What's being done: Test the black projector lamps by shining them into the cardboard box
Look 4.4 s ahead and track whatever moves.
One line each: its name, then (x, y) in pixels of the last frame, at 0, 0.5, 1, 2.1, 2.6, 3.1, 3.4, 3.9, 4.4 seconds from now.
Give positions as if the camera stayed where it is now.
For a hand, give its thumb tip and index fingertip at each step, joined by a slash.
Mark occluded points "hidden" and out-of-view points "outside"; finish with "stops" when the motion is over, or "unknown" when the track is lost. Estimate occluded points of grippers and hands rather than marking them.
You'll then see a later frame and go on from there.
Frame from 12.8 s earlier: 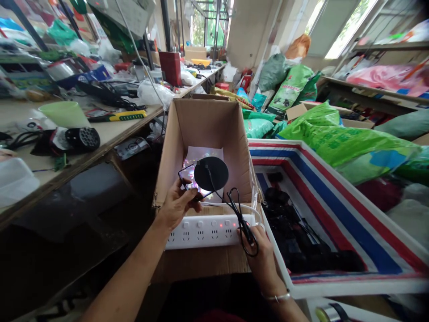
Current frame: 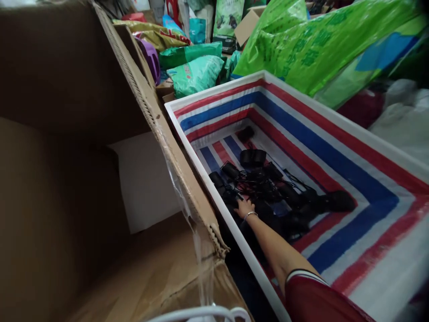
black projector lamp with bracket and cord: hidden (273, 237) outside hidden hidden outside hidden hidden hidden
right hand: (235, 207)/(237, 202) (261, 201)/(265, 206) outside unknown

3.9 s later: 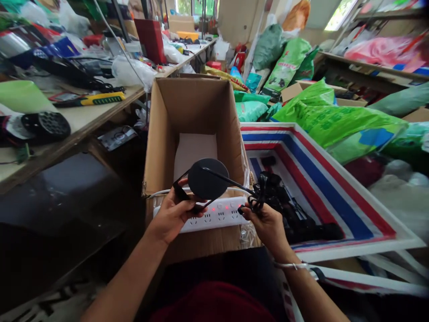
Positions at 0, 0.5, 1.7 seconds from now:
black projector lamp with bracket and cord: (207, 180) (197, 183) (192, 181)
left hand: (198, 202)/(194, 191) (194, 194)/(188, 188) (189, 186)/(187, 181)
right hand: (244, 210)/(244, 212) (237, 215)/(234, 217) (238, 216)/(233, 216)

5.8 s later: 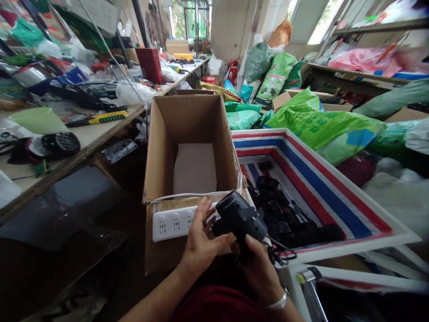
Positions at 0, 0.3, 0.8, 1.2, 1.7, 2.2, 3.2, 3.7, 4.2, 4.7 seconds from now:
black projector lamp with bracket and cord: (239, 219) (241, 219) (253, 215) (238, 199) (300, 276) (302, 283) (299, 281) (305, 276) (307, 272) (297, 261)
small metal mallet with yellow tip: (310, 283) (310, 283) (310, 283) (310, 283) (337, 298) (359, 310) (372, 299) (344, 275) (330, 277) (318, 278)
left hand: (232, 234)/(208, 200) (262, 246)/(239, 216) (266, 234)/(243, 207) (246, 225)/(226, 187) (297, 282)/(285, 263) (298, 280)/(288, 269) (296, 280)/(281, 268) (305, 288)/(284, 258) (302, 291)/(293, 250) (303, 284)/(279, 245)
right hand: (246, 234)/(241, 233) (260, 234)/(244, 245) (265, 233)/(243, 236) (245, 268)/(220, 264) (316, 284)/(317, 286) outside outside (340, 303)/(337, 282) (315, 290)/(309, 274) (309, 287)/(303, 276)

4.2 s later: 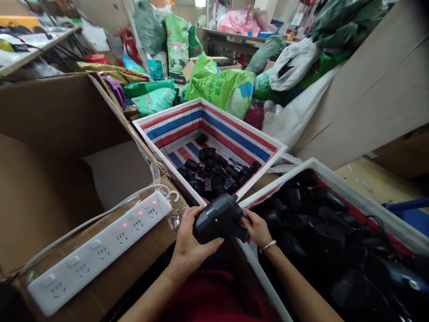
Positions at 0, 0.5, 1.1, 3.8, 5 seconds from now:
black projector lamp with bracket and cord: hidden hidden hidden (209, 183) (169, 230)
small metal mallet with yellow tip: (244, 206) (240, 212) hidden (224, 204) hidden
left hand: (218, 237)/(206, 209) (215, 232)/(200, 210) (225, 245)/(208, 219) (144, 224)/(141, 216) (147, 233)/(156, 228)
right hand: (245, 218)/(240, 210) (240, 220)/(237, 214) (248, 228)/(237, 194) (206, 159)/(209, 168) (170, 233)/(183, 204)

